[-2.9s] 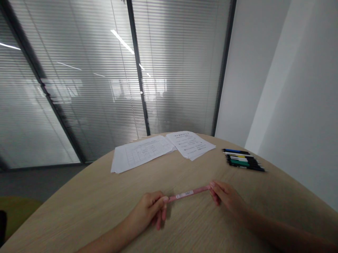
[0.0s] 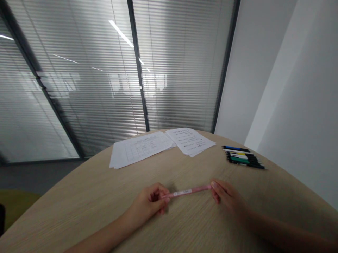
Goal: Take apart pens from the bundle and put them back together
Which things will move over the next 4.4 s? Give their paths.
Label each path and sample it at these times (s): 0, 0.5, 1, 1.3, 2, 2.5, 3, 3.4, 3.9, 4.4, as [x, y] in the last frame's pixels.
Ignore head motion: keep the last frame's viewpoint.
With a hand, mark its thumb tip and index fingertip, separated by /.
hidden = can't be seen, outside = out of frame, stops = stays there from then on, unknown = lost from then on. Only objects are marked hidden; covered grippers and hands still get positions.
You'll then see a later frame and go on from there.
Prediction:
pink pen barrel: [186, 191] [187, 193] [190, 197] [189, 196] [184, 188] [184, 192] [185, 193] [184, 190] stops
left hand: [171, 199]/[168, 199] [170, 203]/[171, 203] [176, 207]/[166, 226] [168, 192]/[157, 217] [172, 199]/[168, 191] [166, 183]/[164, 199] [168, 186]/[165, 199] stops
right hand: [210, 182]/[216, 200] [209, 178]/[215, 195] [213, 179]/[220, 197] [219, 188]/[220, 200] [211, 185]/[210, 192] [209, 192]/[206, 191] [207, 185]/[215, 198] [205, 187]/[209, 197] [205, 188]/[205, 194] [204, 192]/[203, 189]

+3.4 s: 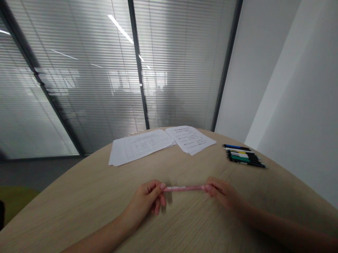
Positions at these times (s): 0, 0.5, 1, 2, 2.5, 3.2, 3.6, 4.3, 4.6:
pink pen barrel: [184, 188] [183, 188] [184, 187] [168, 177] [159, 173] [169, 179] [155, 177] [167, 169] [164, 176]
black ink refill: hidden hidden hidden [193, 179] [196, 169] stops
pink pen tip cone: hidden [205, 187] [207, 186] [209, 180] [213, 173] stops
left hand: [167, 184]/[164, 196] [167, 183]/[164, 195] [167, 183]/[164, 195] [151, 170]/[153, 180] [143, 168]/[145, 173] [162, 179]/[159, 179] [152, 165]/[150, 165] [149, 162]/[150, 163] [149, 164]/[150, 164]
right hand: [205, 186]/[209, 196] [205, 187]/[205, 192] [204, 190]/[203, 187] [207, 182]/[206, 184] [212, 173]/[210, 177] stops

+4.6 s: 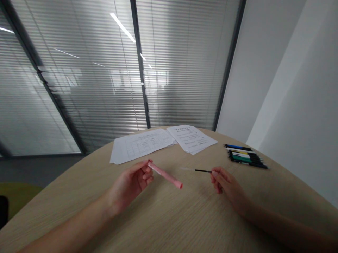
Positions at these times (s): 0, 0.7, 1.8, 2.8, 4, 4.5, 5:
pink pen barrel: [165, 175] [163, 190] [167, 192] [149, 171] [179, 189] stops
black ink refill: [196, 170] [196, 171] [196, 172] [195, 173] [195, 172] [189, 187] [185, 192]
pink pen tip cone: [213, 172] [213, 173] [213, 173] [212, 174] [213, 174] [208, 184] [205, 189]
left hand: [150, 162]/[151, 163] [155, 171]/[156, 169] [153, 167]/[155, 165] [142, 151]/[141, 153] [164, 197]/[169, 190] [168, 198]/[172, 192] [168, 196]/[171, 193]
right hand: [212, 173]/[211, 179] [211, 174]/[211, 179] [211, 173]/[211, 180] [211, 174]/[211, 181] [211, 174]/[211, 180] [206, 185]/[207, 190] [204, 190]/[201, 194]

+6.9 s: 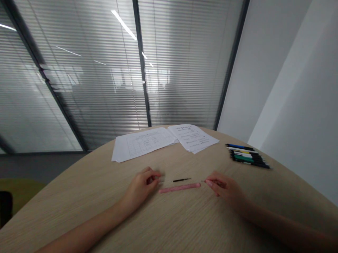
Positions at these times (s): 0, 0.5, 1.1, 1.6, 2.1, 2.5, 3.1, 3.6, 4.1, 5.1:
pink pen barrel: [180, 188] [180, 188] [180, 188] [180, 188] [180, 188] [179, 188] [184, 193] [183, 198] [183, 198] [186, 202]
pink pen tip cone: [208, 182] [202, 214] [197, 227] [203, 191] [204, 187] [202, 186] [206, 180] [207, 181] [206, 182] hidden
small metal spring: [203, 181] [162, 190] stops
left hand: [158, 179]/[162, 179] [181, 216]/[182, 217] [188, 231]/[192, 237] [160, 180]/[163, 183] [158, 181]/[158, 184] [163, 188]/[161, 189] [167, 200]/[170, 200] [153, 173]/[156, 175] [155, 176]/[157, 180] [174, 209]/[172, 206]
right hand: [207, 182]/[206, 187] [204, 212]/[201, 213] [198, 229]/[195, 227] [204, 193]/[199, 194] [204, 187]/[200, 190] [204, 187]/[199, 188] [208, 182]/[201, 181] [214, 183]/[204, 184] [212, 183]/[201, 179] [209, 188]/[200, 184]

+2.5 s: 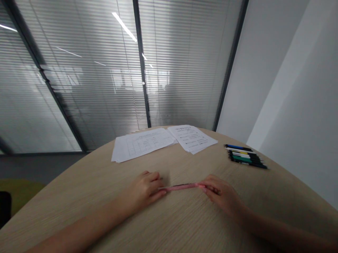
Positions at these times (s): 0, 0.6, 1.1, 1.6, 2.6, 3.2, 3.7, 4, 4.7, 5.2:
pink pen barrel: [178, 188] [182, 193] [182, 198] [182, 198] [185, 202] [165, 164] [164, 164] [165, 165] [167, 169] [169, 173]
black ink refill: [176, 185] [176, 185] [176, 185] [176, 185] [176, 185] [176, 185] [176, 189] [175, 190] [202, 159] [203, 163]
pink pen tip cone: [201, 186] [205, 180] [205, 181] [205, 182] hidden hidden hidden hidden [205, 182] [205, 182]
left hand: [163, 188]/[161, 189] [166, 199]/[169, 200] [153, 173]/[156, 176] [155, 176]/[156, 180] [173, 208]/[172, 206] [156, 172]/[157, 174] [154, 172]/[154, 174] [154, 173]/[154, 175] [154, 175]/[156, 176] [155, 179]/[157, 179]
right hand: [202, 187]/[197, 188] [207, 182]/[200, 181] [213, 183]/[202, 184] [210, 183]/[200, 179] [208, 188]/[198, 184] [206, 190]/[198, 185] [194, 187]/[193, 190] [186, 187]/[189, 190] [214, 162]/[212, 165] [215, 163]/[213, 165]

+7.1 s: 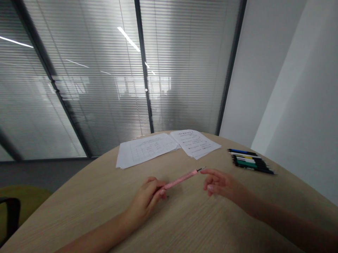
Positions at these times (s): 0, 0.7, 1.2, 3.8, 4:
pink pen barrel: [180, 180] [211, 191] [211, 196] hidden [212, 249]
black ink refill: [199, 170] [220, 183] [217, 183] hidden [236, 237]
left hand: [163, 190]/[166, 195] [161, 198]/[169, 193] [169, 198]/[171, 203] outside outside
right hand: [207, 188]/[198, 173] [208, 191]/[206, 195] [207, 195]/[208, 203] unknown

